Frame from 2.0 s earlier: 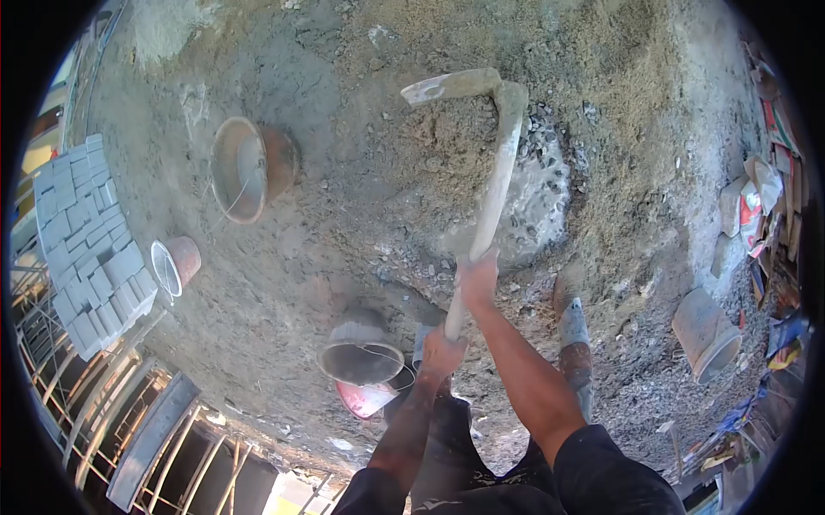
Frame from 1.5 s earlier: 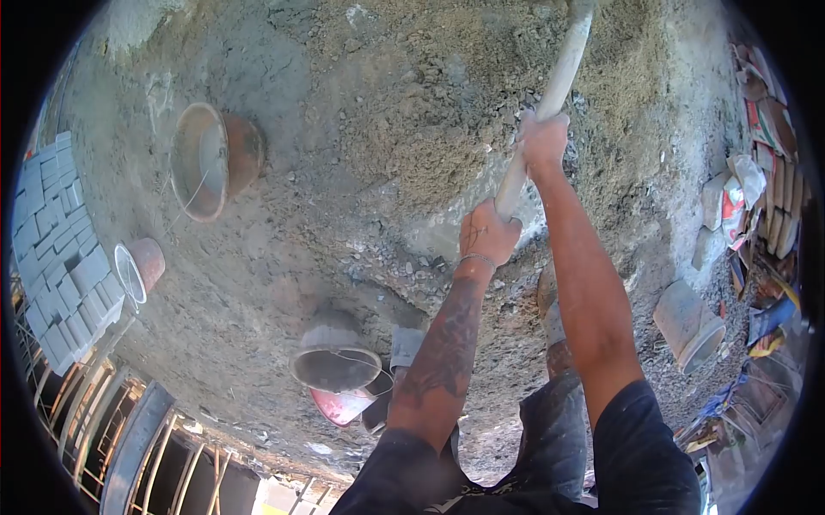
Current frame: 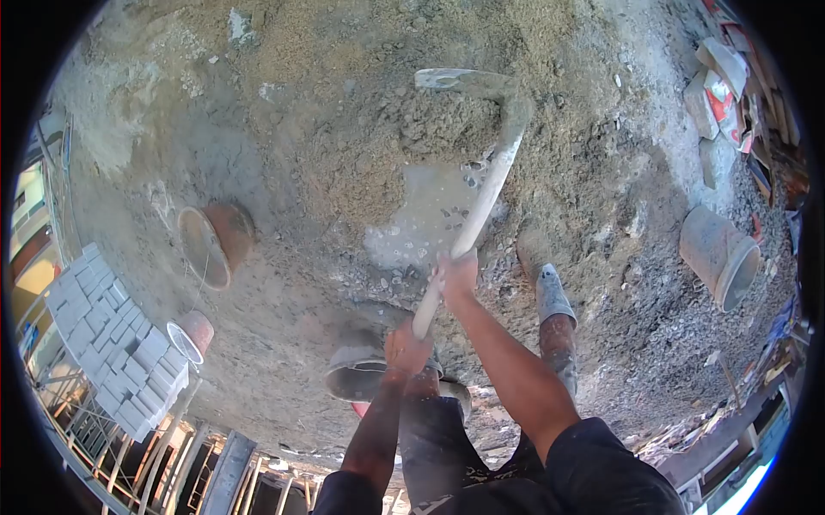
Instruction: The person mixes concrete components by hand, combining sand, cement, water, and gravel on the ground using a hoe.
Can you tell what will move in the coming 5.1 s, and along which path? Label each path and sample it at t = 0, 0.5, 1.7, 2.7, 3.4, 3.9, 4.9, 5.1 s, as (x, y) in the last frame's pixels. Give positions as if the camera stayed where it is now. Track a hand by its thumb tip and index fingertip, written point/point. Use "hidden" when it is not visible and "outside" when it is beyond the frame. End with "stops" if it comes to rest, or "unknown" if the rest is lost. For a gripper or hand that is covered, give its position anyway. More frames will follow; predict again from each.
hoe with wooden handle: (491, 188) (517, 200) (533, 238) (537, 295) (544, 291) (561, 309) (440, 373) (431, 365)
left hand: (430, 331)/(419, 317) (454, 312)/(443, 300) (459, 338)/(449, 324) (459, 435)/(456, 432) (494, 411)/(488, 414) (481, 426)/(475, 422) (349, 459)/(346, 449) (339, 426)/(335, 417)
right hand: (444, 241)/(457, 241) (482, 224)/(489, 229) (494, 256)/(495, 261) (510, 318)/(520, 314) (519, 289)/(528, 289) (537, 320)/(550, 320) (411, 384)/(416, 382) (394, 377)/(401, 374)

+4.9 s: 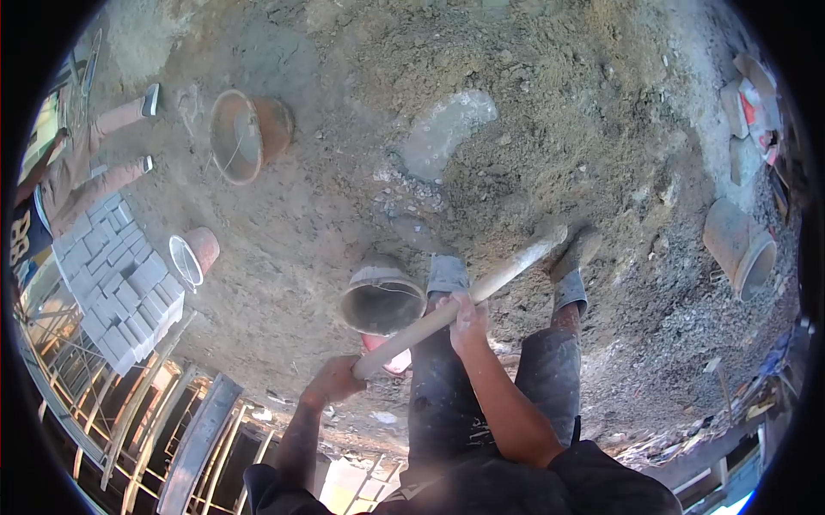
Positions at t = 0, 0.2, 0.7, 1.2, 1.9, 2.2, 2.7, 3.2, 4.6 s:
hoe with wooden handle: (496, 279) (486, 271) (408, 201) (378, 180) (394, 141) (401, 164) (421, 170) (361, 162) (509, 105)
left hand: (371, 383)/(367, 371) (358, 346)/(355, 336) (461, 374)/(457, 360) (508, 220)/(510, 220) (518, 238)/(506, 241) (537, 255)/(529, 258) (580, 163)/(584, 168) (489, 186)/(489, 189) (535, 265)/(515, 258)
right hand: (461, 290)/(465, 290) (443, 279)/(450, 279) (409, 243)/(416, 240) (402, 196)/(405, 183) (421, 172)/(427, 164) (432, 207)/(434, 192) (459, 183)/(460, 164) (391, 176)/(399, 161) (497, 158)/(503, 153)

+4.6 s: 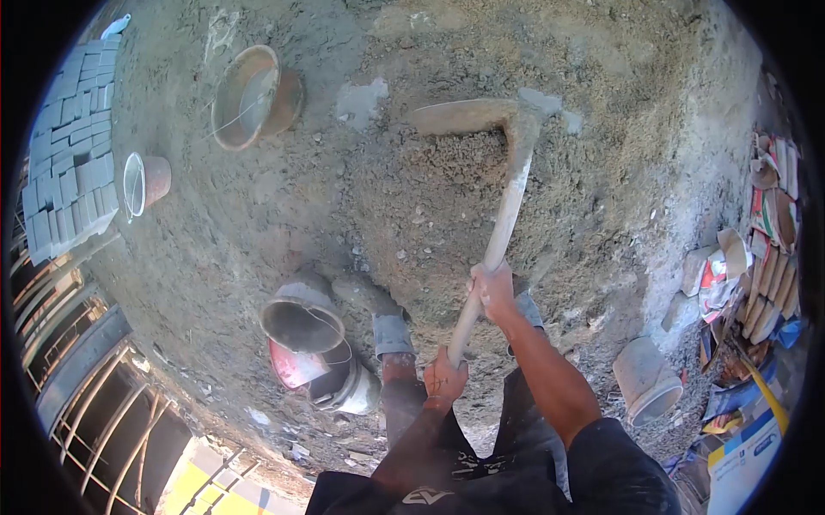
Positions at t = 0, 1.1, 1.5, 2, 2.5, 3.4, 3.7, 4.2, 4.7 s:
hoe with wooden handle: (508, 212) (531, 353) (431, 390) (389, 342) (444, 375) (552, 340) (592, 375) (503, 255) (512, 165)
left hand: (464, 353)/(448, 341) (395, 390)/(393, 374) (386, 421)/(372, 417) (288, 381)/(276, 361) (390, 386)/(383, 378) (421, 408)/(415, 395) (442, 420)/(439, 404) (503, 379)/(493, 373) (527, 339)/(514, 330)
right hand: (474, 256)/(481, 251) (507, 344)/(506, 346) (446, 370)/(446, 373) (414, 317)/(411, 319) (460, 355)/(458, 356) (532, 331)/(531, 333) (574, 362)/(569, 364) (491, 280)/(492, 290) (491, 223)/(497, 229)

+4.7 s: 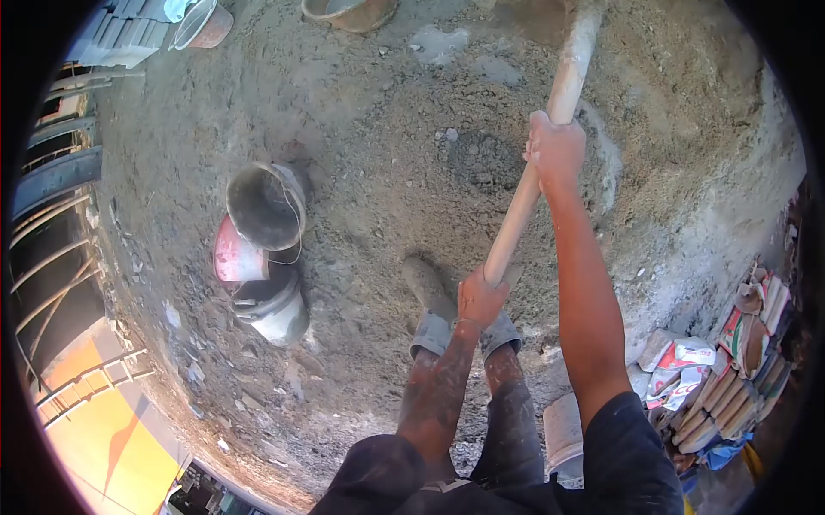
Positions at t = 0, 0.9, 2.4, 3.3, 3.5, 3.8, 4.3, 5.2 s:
hoe with wooden handle: (563, 100) (519, 193) (502, 231) (559, 248) (579, 156) (507, 50) (560, 71) (539, 145)
left hand: (505, 295)/(492, 285) (497, 350)/(485, 343) (548, 376)/(544, 378) (541, 405)/(530, 400) (557, 324)/(544, 317) (540, 163)/(535, 168) (556, 253)/(545, 246) (529, 338)/(518, 329)
right hand: (529, 133)/(531, 145) (500, 210)/(504, 220) (496, 257)/(502, 256) (544, 283)/(549, 283) (560, 188)/(568, 184) (503, 81)/(519, 68) (541, 97)/(550, 99) (517, 180)/(525, 179)

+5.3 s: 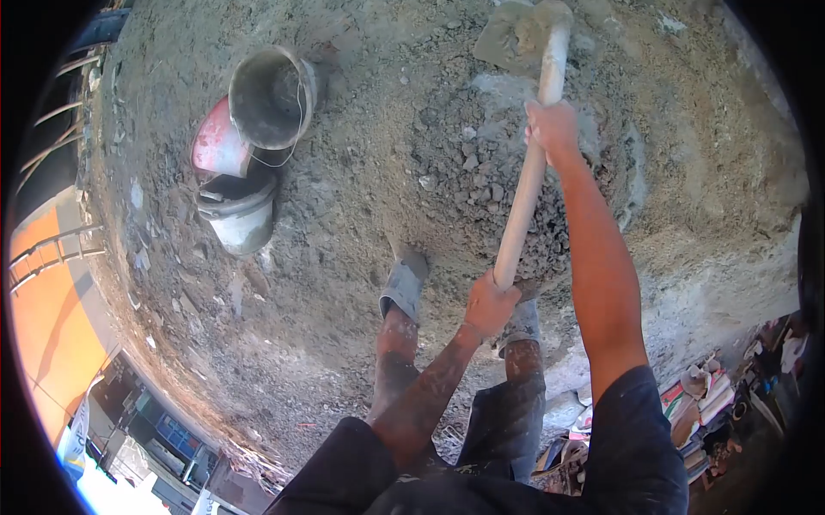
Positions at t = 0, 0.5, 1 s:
hoe with wooden handle: (549, 93) (565, 252) (468, 146)
left hand: (513, 299)/(504, 293) (549, 419)/(538, 409) (521, 306)/(517, 305)
right hand: (525, 122)/(531, 132) (547, 271)/(553, 272) (459, 148)/(470, 150)

